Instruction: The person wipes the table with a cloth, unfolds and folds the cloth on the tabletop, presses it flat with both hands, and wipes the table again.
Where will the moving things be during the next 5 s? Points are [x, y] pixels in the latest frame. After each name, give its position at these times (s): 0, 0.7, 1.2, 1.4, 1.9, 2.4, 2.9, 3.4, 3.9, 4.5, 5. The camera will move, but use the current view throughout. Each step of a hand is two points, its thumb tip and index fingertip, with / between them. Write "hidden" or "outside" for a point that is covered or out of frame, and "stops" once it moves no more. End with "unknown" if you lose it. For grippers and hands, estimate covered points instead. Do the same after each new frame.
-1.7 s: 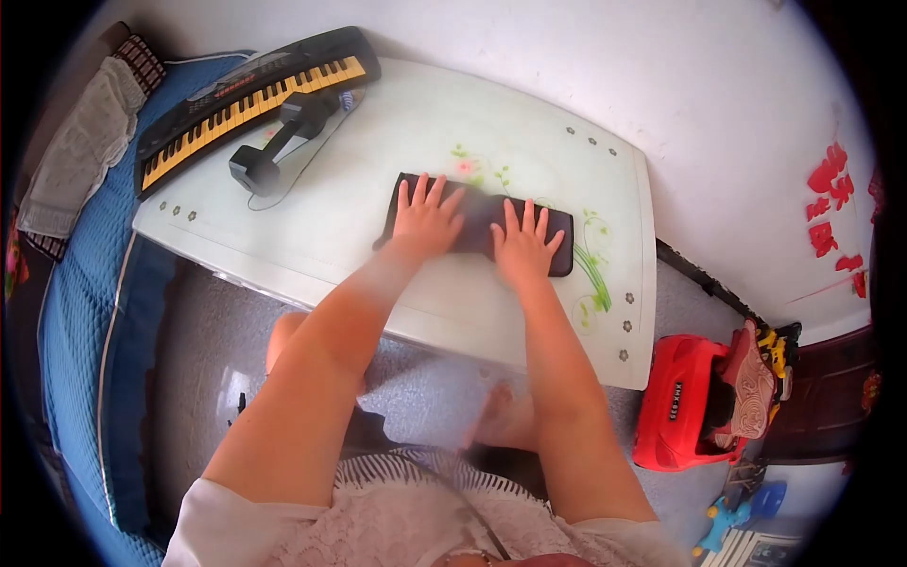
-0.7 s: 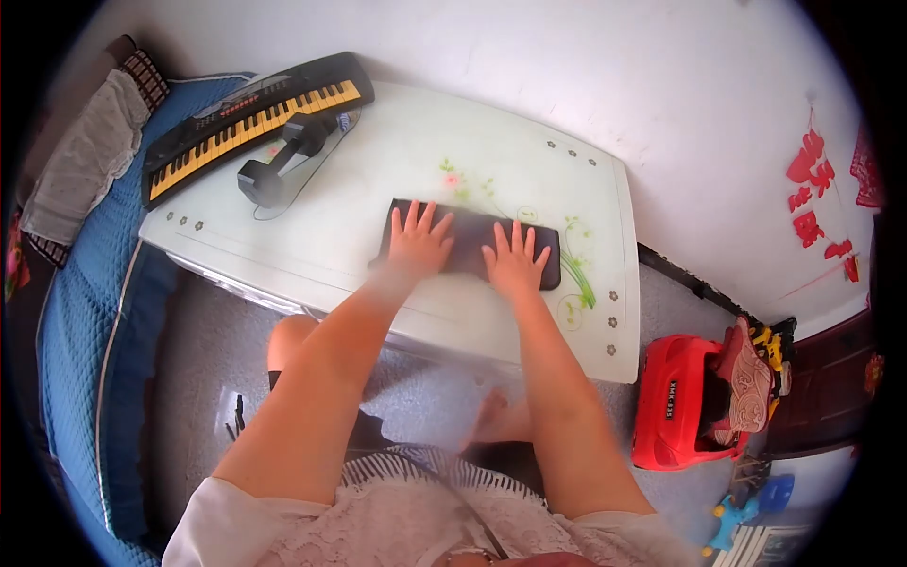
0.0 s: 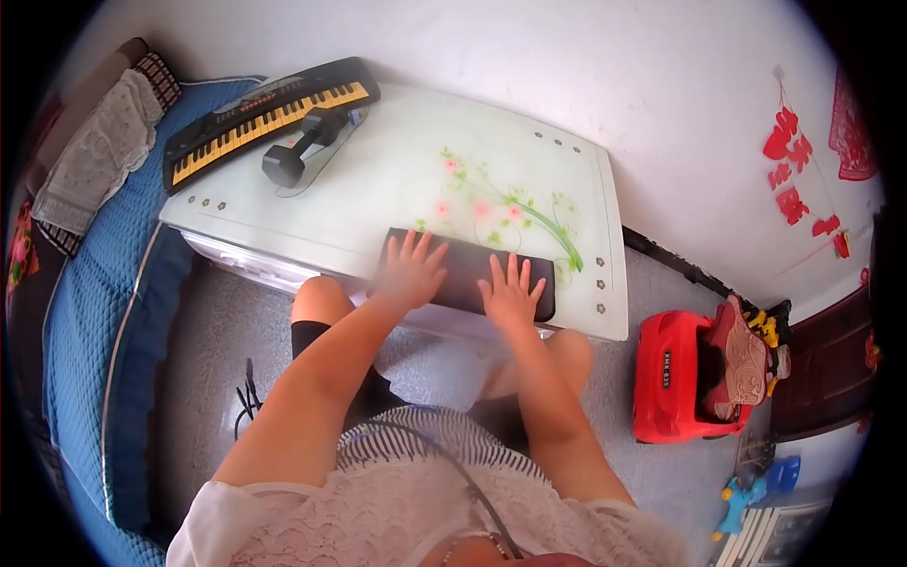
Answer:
dark cloth with blue patch: [465, 276] [477, 227] [484, 196] [483, 196] [479, 237] [473, 278] [476, 256] [479, 229] [480, 225] [477, 225] [472, 227]
left hand: [442, 272]/[443, 243] [459, 221]/[458, 198] [468, 191]/[465, 173] [468, 192]/[465, 173] [460, 232]/[458, 208] [452, 274]/[453, 245] [459, 253]/[460, 226] [466, 231]/[469, 207] [466, 228]/[468, 205] [453, 234]/[452, 206] [453, 235]/[453, 206]

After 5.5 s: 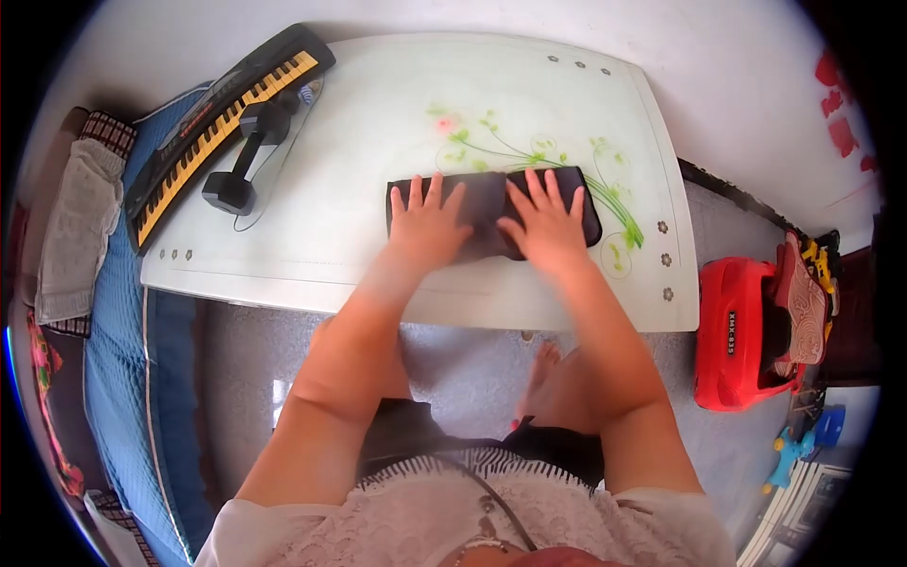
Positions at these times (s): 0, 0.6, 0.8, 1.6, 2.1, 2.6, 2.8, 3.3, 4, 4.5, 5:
dark cloth with blue patch: [489, 215] [495, 209] [506, 207] [494, 232] [515, 210] [505, 208] [491, 212] [479, 191] [426, 237] [519, 204] [599, 254]
left hand: [466, 229]/[458, 186] [410, 199]/[394, 180] [426, 191]/[414, 185] [456, 177]/[460, 170] [446, 184]/[446, 176] [459, 201]/[449, 178] [439, 193]/[435, 177] [423, 176]/[426, 164] [418, 173]/[420, 166] [409, 175]/[411, 167] [382, 191]/[387, 183]
right hand: [503, 224]/[515, 183] [581, 195]/[598, 185] [604, 162]/[606, 161] [454, 254]/[457, 208] [546, 185]/[571, 163] [532, 183]/[538, 162] [513, 190]/[518, 165] [488, 217]/[476, 194] [448, 255]/[425, 236] [532, 190]/[539, 183] [637, 228]/[625, 222]

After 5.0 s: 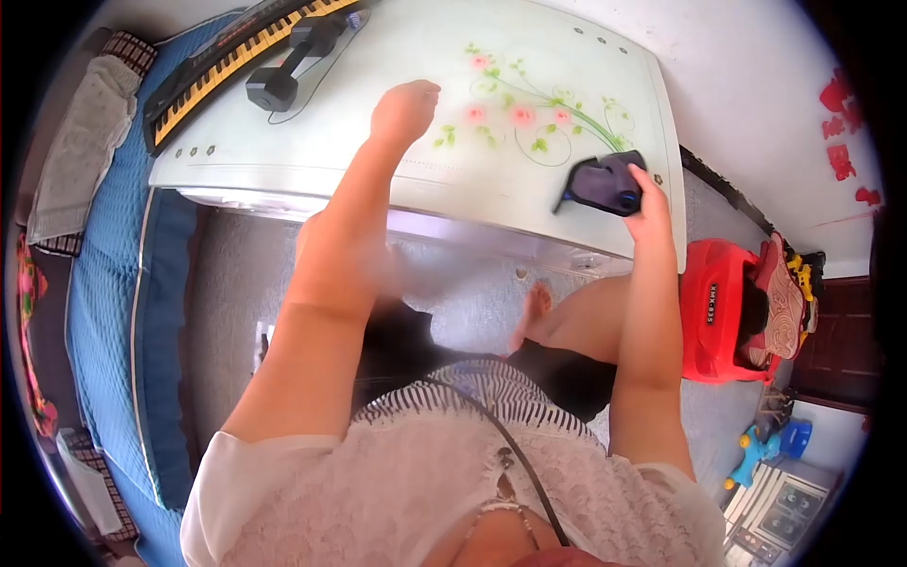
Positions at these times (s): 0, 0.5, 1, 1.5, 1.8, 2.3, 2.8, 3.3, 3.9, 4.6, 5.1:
dark cloth with blue patch: [604, 184] [843, 395] [790, 210] [570, 180] [574, 169] [558, 173] [545, 195] [585, 70] [512, 134] [513, 79] [514, 125]
left hand: [430, 95]/[432, 92] [368, 91]/[379, 82] [373, 121]/[385, 117] [539, 154]/[534, 137] [548, 158]/[524, 135] [552, 146]/[535, 140] [533, 150]/[530, 148] [524, 79]/[515, 95] [495, 159]/[502, 135] [504, 100]/[503, 77] [502, 152]/[502, 127]
right hand: [639, 166]/[628, 162] [853, 389]/[860, 380] [802, 200]/[795, 174] [593, 145]/[575, 133] [591, 152]/[584, 136] [582, 154]/[585, 133] [584, 182]/[557, 164] [614, 94]/[607, 88] [510, 162]/[516, 132] [511, 99]/[518, 78] [513, 155]/[518, 127]

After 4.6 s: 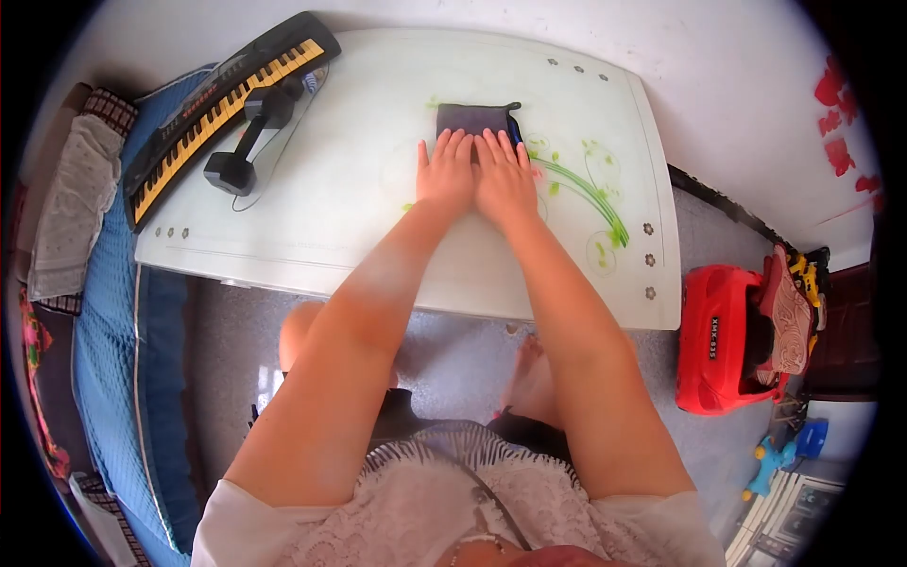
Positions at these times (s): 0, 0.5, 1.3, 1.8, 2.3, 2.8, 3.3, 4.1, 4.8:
dark cloth with blue patch: [476, 139] [478, 198] [490, 217] [494, 228] [513, 287] [493, 282] [491, 277] [498, 239] [508, 151]
left hand: [469, 163]/[467, 136] [467, 230]/[466, 200] [480, 249]/[480, 219] [463, 206]/[435, 177] [466, 320]/[470, 275] [446, 247]/[436, 214] [472, 247]/[467, 215] [477, 253]/[484, 216] [501, 162]/[499, 136]
right hand: [475, 164]/[481, 138] [478, 233]/[483, 200] [491, 255]/[492, 223] [516, 204]/[536, 181] [540, 318]/[549, 263] [542, 246]/[554, 221] [510, 299]/[545, 268] [500, 251]/[502, 221] [507, 160]/[513, 135]

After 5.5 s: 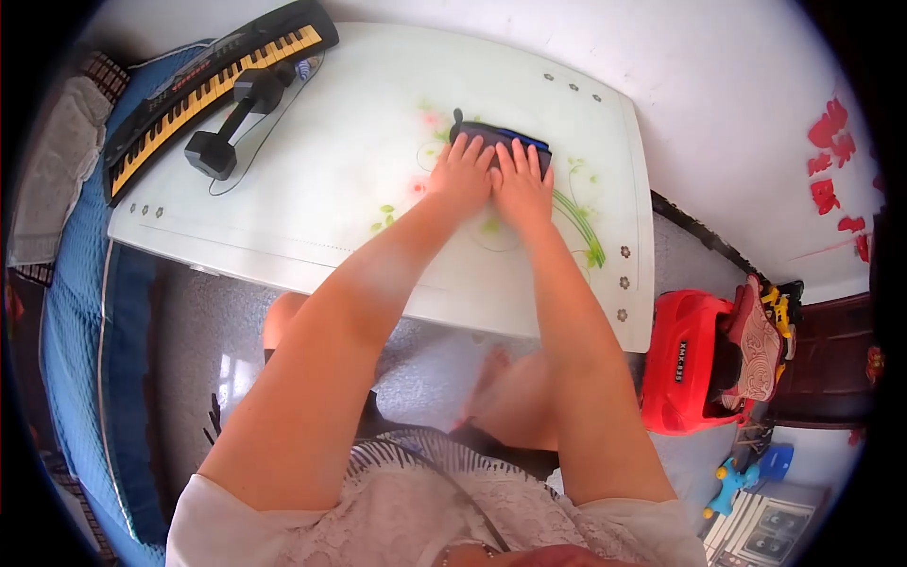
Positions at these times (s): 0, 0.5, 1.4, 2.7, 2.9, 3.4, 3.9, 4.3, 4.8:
dark cloth with blue patch: [497, 155] [484, 251] [520, 174] [509, 291] [536, 250] [570, 165] [526, 157] [423, 258] [433, 177]
left hand: [487, 172]/[487, 147] [468, 285]/[472, 247] [400, 230]/[393, 196] [399, 234]/[390, 201] [398, 232]/[388, 200] [398, 230]/[393, 197] [398, 230]/[391, 200] [384, 227]/[388, 201] [380, 227]/[385, 199]
right hand: [495, 171]/[502, 146] [478, 276]/[490, 241] [497, 171]/[507, 148] [508, 311]/[522, 297] [534, 261]/[548, 254] [569, 168]/[583, 166] [522, 165]/[538, 163] [426, 277]/[438, 261] [435, 185]/[448, 177]

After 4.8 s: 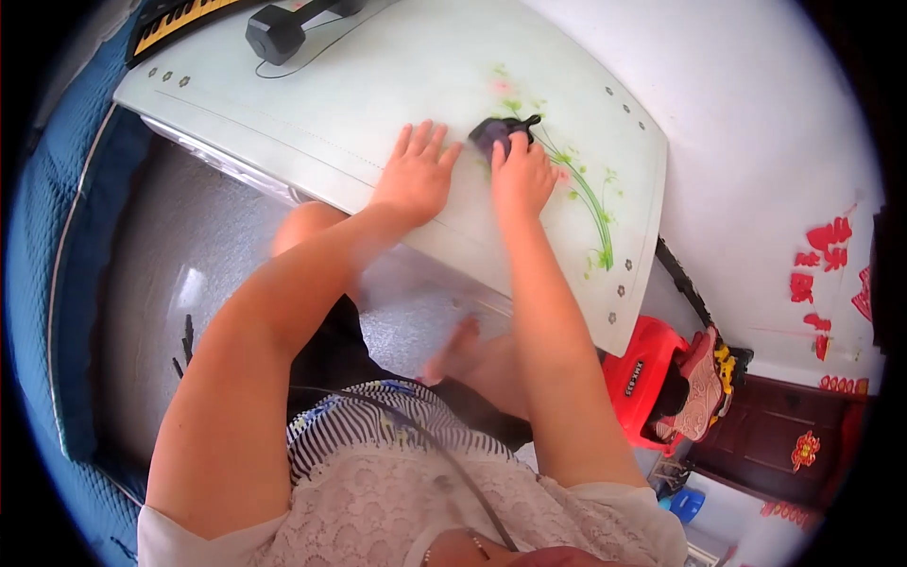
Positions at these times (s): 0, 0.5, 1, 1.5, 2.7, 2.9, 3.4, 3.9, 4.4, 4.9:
dark cloth with blue patch: [502, 139] [494, 111] [483, 221] [507, 132] [494, 214] [503, 170] [510, 98] [479, 189] [513, 182] [530, 110]
right hand: [500, 147]/[515, 144] [491, 117]/[498, 102] [478, 236]/[487, 214] [504, 139]/[513, 126] [488, 232]/[498, 209] [499, 183]/[509, 165] [507, 103]/[516, 94] [471, 208]/[479, 187] [508, 194]/[518, 180] [526, 115]/[534, 107]

